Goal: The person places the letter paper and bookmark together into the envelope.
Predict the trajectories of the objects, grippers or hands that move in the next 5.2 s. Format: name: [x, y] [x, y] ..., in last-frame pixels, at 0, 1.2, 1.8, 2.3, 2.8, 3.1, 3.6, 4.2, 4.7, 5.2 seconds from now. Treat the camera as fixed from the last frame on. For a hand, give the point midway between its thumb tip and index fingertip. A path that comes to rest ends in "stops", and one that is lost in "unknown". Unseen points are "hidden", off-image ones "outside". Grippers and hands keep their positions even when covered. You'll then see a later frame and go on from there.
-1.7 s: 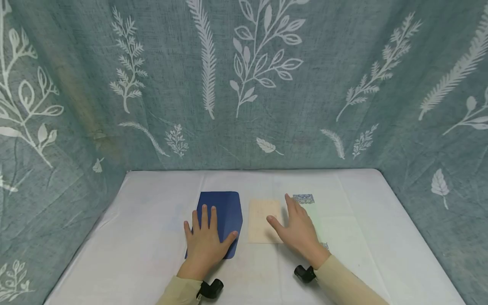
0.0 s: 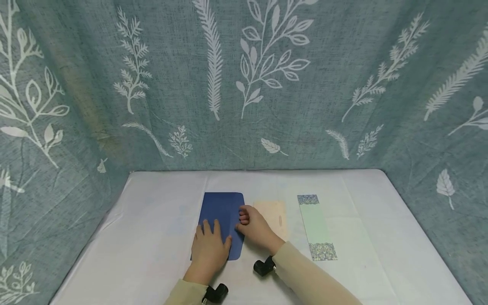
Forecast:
right hand: [229, 214] [221, 216] [220, 213] [220, 212] [224, 212] [231, 207] [263, 202] [268, 205] stops

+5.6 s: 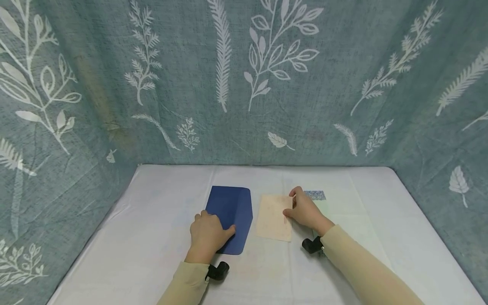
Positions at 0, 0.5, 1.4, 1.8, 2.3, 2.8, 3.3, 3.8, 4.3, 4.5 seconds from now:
cream letter paper: [274, 217] [276, 216] [272, 219] [272, 220] [271, 220] [272, 220] [265, 215] [253, 217] [249, 221] [248, 223]
right hand: [276, 202] [279, 198] [273, 200] [271, 205] [272, 205] [277, 198] [271, 194] [258, 196] [255, 200] [252, 201]

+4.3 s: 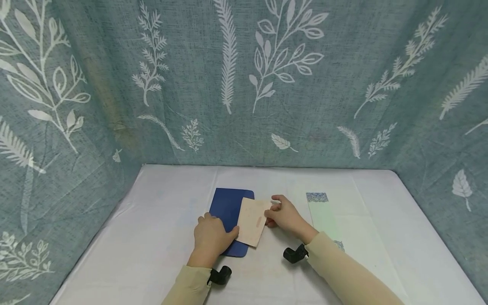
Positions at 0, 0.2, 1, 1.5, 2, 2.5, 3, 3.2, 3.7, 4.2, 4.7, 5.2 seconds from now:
cream letter paper: [252, 222] [252, 224] [248, 223] [244, 222] stops
right hand: [258, 201] [255, 202] [245, 204] [238, 203] [236, 207] [235, 208] [236, 208] [236, 209] [236, 208] [236, 206] [274, 204] [305, 211]

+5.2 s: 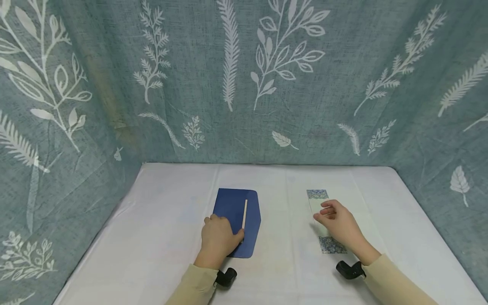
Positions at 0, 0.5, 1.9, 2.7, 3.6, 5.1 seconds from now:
pale green bookmark with patterned ends: [324, 218] [324, 218] [325, 217] [325, 218] [320, 208] [275, 196]
right hand: [305, 208] [317, 209] [314, 212] [317, 210] [314, 199] [271, 198]

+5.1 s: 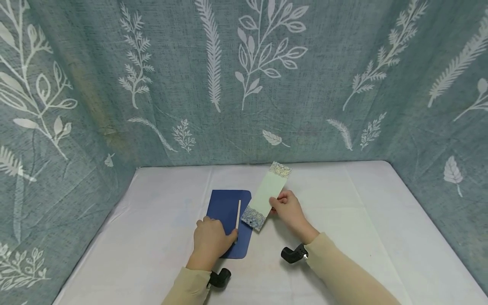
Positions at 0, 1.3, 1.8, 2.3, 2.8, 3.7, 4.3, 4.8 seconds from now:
pale green bookmark with patterned ends: [266, 196] [254, 205] [248, 217] [246, 223] [244, 222] [241, 222] [238, 221] [237, 221]
right hand: [263, 197] [252, 202] [248, 206] [244, 211] [242, 211] [239, 202] [234, 202] [230, 202]

